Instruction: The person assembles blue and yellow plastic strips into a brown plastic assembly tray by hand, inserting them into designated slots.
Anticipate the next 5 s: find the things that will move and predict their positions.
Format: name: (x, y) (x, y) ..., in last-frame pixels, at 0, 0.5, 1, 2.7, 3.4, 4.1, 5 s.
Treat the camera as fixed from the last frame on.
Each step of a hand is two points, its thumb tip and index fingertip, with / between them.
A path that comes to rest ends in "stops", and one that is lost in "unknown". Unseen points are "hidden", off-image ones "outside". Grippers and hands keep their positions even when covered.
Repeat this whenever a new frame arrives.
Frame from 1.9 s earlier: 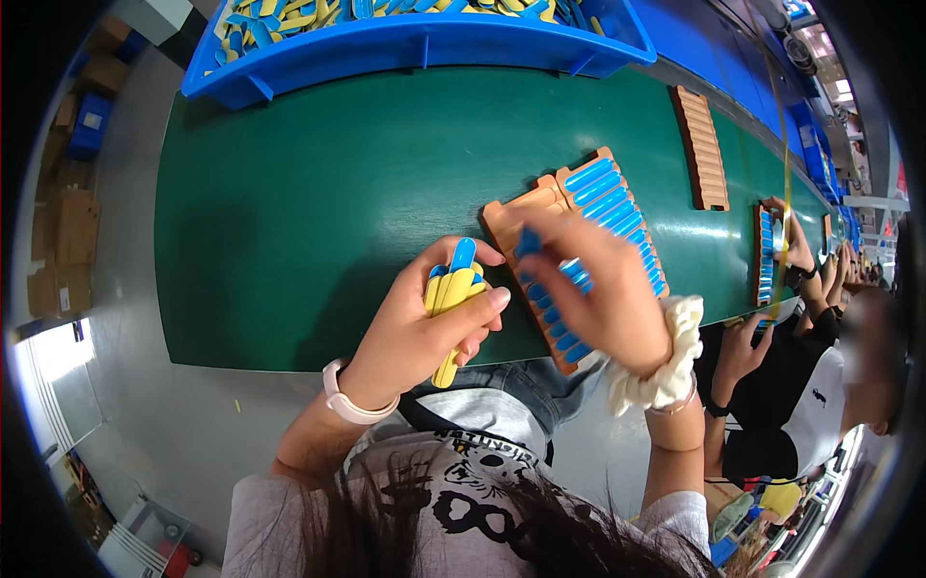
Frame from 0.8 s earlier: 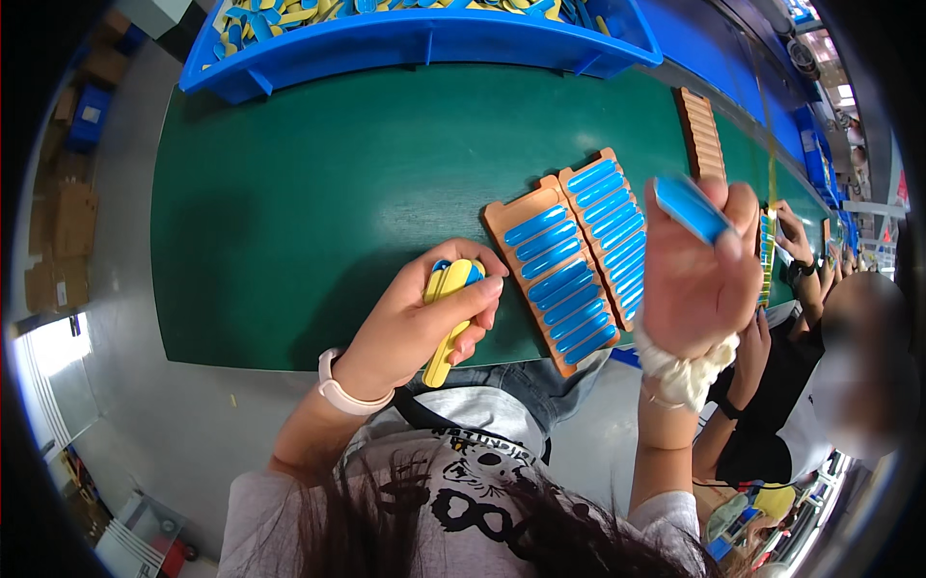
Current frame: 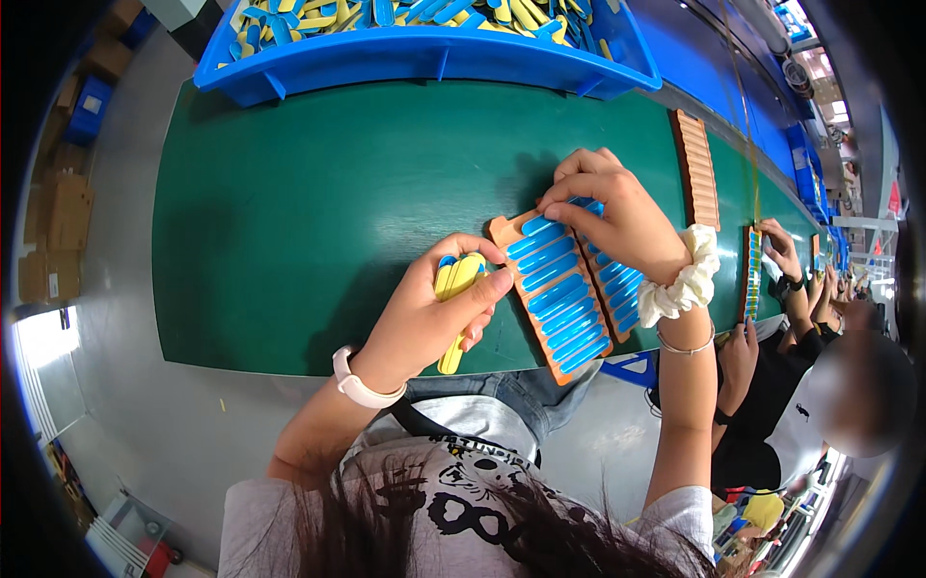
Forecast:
bunch of blue and yellow strips: (456, 301) (456, 300) (448, 299) (527, 340) (557, 283) (538, 213) (500, 311)
brown slotted tray: (551, 293) (551, 293) (558, 294) (611, 266) (639, 232) (667, 197) (660, 192)
brown slotted tray: (613, 263) (613, 263) (619, 255) (639, 224) (671, 200) (683, 170) (683, 170)
brown slotted tray: (697, 169) (697, 169) (697, 169) (697, 169) (702, 164) (642, 304) (621, 277)
blue and yellow strip: (557, 217) (529, 223) (527, 223) (566, 213) (601, 177) (643, 149) (629, 144)
left hand: (510, 272)/(501, 267) (505, 277)/(497, 264) (493, 270)/(488, 256) (557, 313)/(546, 303) (583, 248)/(576, 240) (564, 179)/(551, 170) (520, 277)/(521, 270)
right hand: (556, 217)/(555, 210) (555, 248)/(561, 203) (558, 278)/(577, 207) (641, 330)/(652, 294) (682, 193)/(709, 167) (627, 359)/(663, 298) (661, 275)/(685, 254)

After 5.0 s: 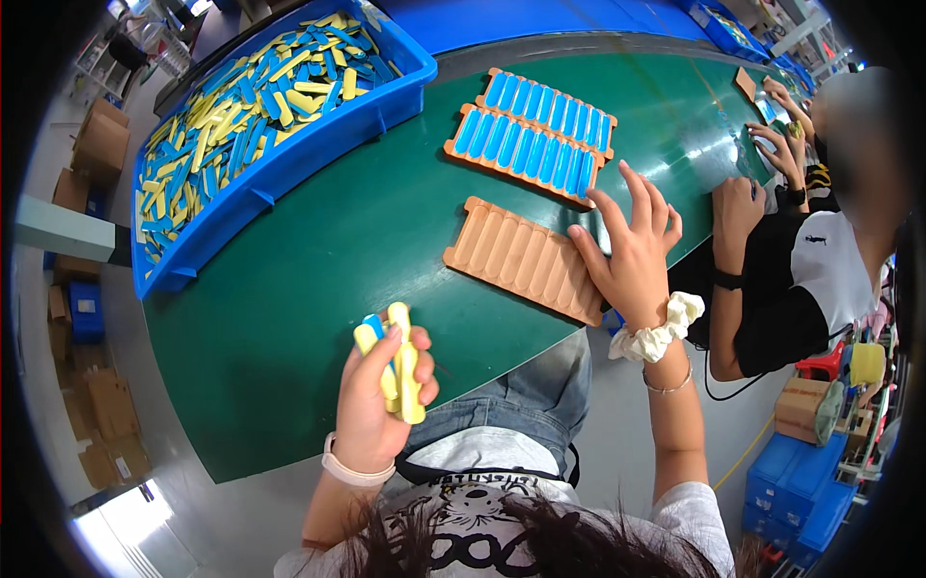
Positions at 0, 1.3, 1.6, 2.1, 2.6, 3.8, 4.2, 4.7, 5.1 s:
bunch of blue and yellow strips: (394, 361) (510, 353) (493, 341) (500, 365) (478, 337) (507, 335) (500, 332) (484, 344) (488, 346)
brown slotted tray: (527, 262) (504, 287) stops
blue and yellow strip: hidden (570, 323) (600, 310) (619, 247) (618, 270) (575, 296) stops
left hand: (394, 327)/(401, 317) (549, 343)/(544, 336) (530, 330)/(526, 320) (526, 361)/(522, 327) (513, 329)/(509, 320) (532, 324)/(528, 322) (530, 328)/(521, 317) (485, 305)/(514, 318) (485, 307)/(520, 315)
right hand: (578, 233)/(592, 196) (585, 323)/(577, 310) (636, 307)/(631, 301) (636, 260)/(616, 242) (618, 271)/(621, 262) (553, 338)/(566, 289) (550, 337)/(552, 321) (571, 267)/(576, 258) (568, 291)/(581, 276)

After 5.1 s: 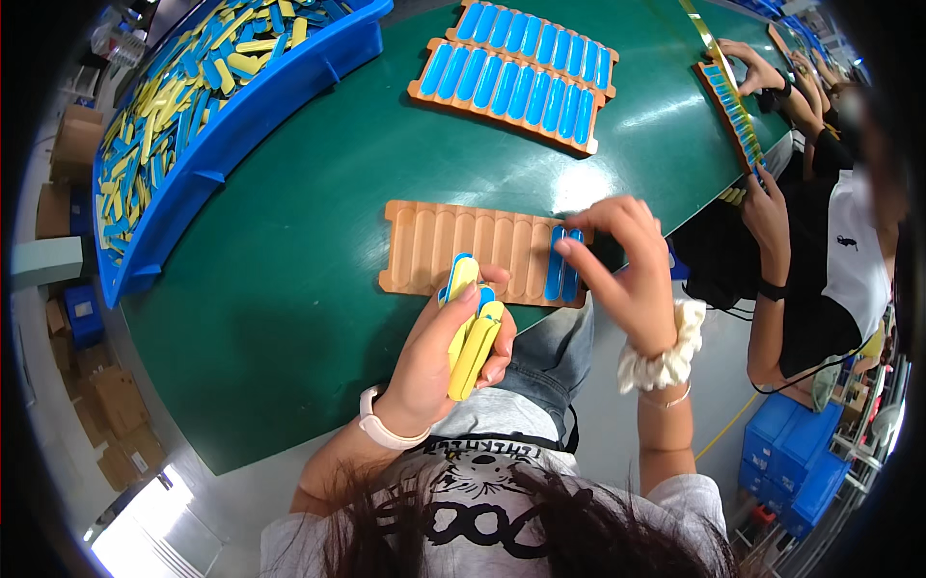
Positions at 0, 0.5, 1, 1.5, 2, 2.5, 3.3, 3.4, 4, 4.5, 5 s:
bunch of blue and yellow strips: (470, 324) (473, 312) (469, 317) (469, 321) (452, 303) (443, 305) (429, 309) (427, 308) (426, 307) (424, 304) (416, 302)
blue and yellow strip: hidden (510, 308) (506, 321) (545, 300) (570, 231) (537, 268) stops
blue and yellow strip: hidden hidden hidden (511, 320) (492, 304) (507, 277) (528, 240) (524, 260) (518, 269) stops
blue and yellow strip: hidden hidden hidden hidden hidden hidden (470, 316) (468, 315) (476, 306) (470, 294) (511, 245)
left hand: (464, 278)/(508, 284) (477, 289)/(485, 261) (497, 310)/(477, 276) (507, 319)/(481, 284) (487, 300)/(455, 266) unknown
right hand: (565, 254)/(580, 236) (527, 334)/(531, 286) (521, 331)/(529, 305) (548, 298)/(541, 288) (571, 228)/(570, 213) (544, 276)/(559, 237) (529, 238)/(518, 194) (528, 252)/(522, 207) (495, 310)/(489, 308) (505, 284)/(486, 266) (518, 228)/(519, 200)

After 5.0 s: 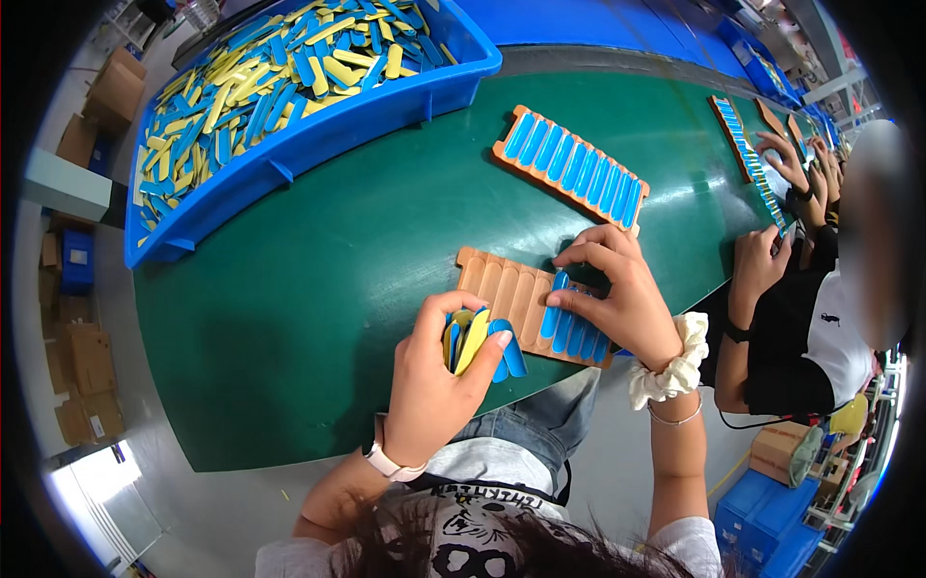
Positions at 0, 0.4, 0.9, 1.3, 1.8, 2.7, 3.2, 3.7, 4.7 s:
bunch of blue and yellow strips: (469, 341) (480, 338) (461, 307) (451, 300) (459, 318) (429, 318) (426, 324) (408, 326) (420, 333)
blue and yellow strip: (511, 350) (523, 350) (533, 311) (529, 310) (524, 308) (524, 308) (524, 308) (524, 308) hidden
blue and yellow strip: hidden hidden (492, 328) (519, 300) (520, 306) (500, 305) (500, 305) (500, 305) hidden
blue and yellow strip: hidden hidden hidden hidden (485, 328) (536, 255) hidden hidden hidden
blue and yellow strip: hidden hidden hidden hidden hidden (456, 336) (470, 336) (525, 283) hidden
left hand: (501, 339)/(473, 309) (516, 334)/(485, 305) (499, 308)/(469, 278) (499, 300)/(475, 278) (485, 319)/(471, 272) (467, 323)/(442, 279) (470, 323)/(450, 286) (434, 303)/(430, 279) (459, 314)/(454, 313)
right hand: (563, 291)/(567, 267) (532, 355)/(525, 321) (546, 303)/(547, 271) (524, 311)/(521, 275) (526, 303)/(541, 264) (555, 279)/(554, 260) (496, 364)/(509, 316) (531, 278)/(534, 274) (480, 295)/(480, 283)

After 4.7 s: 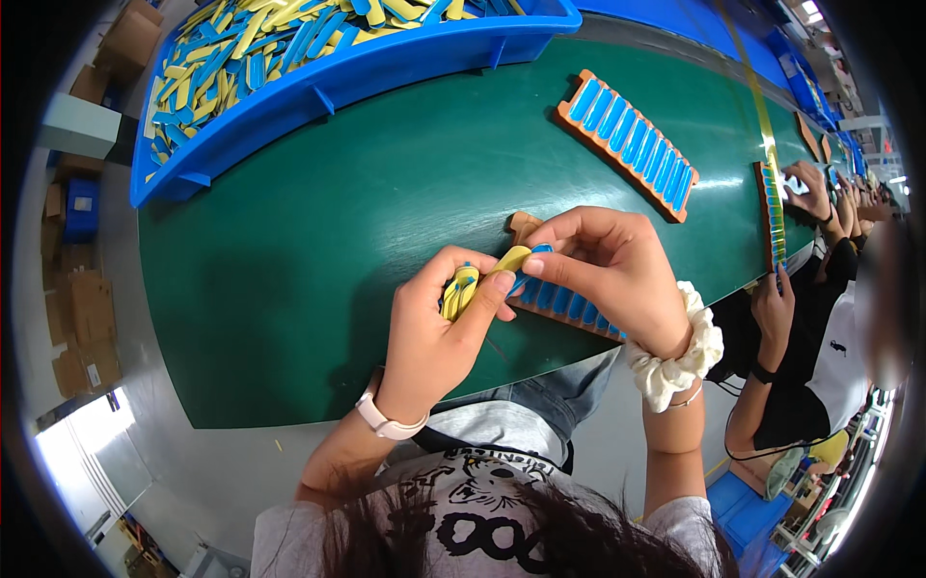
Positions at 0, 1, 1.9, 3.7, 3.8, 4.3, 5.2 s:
bunch of blue and yellow strips: (463, 292) (441, 272) (435, 305) (370, 147) (364, 143) (392, 155) (415, 166)
brown slotted tray: (574, 283) (576, 283) (583, 165) (670, 123) stops
blue and yellow strip: (530, 260) (513, 271) hidden hidden hidden hidden hidden
left hand: (509, 276)/(501, 274) (462, 243)/(460, 243) (432, 230)/(448, 254) (408, 127)/(405, 136) (392, 115)/(393, 136) (425, 129)/(419, 167) (462, 159)/(442, 166)
right hand: (536, 258)/(534, 246) (524, 237)/(515, 202) (574, 223)/(653, 153) (514, 109)/(413, 99) (510, 106)/(413, 98) (499, 108)/(420, 107) (474, 111)/(412, 117)

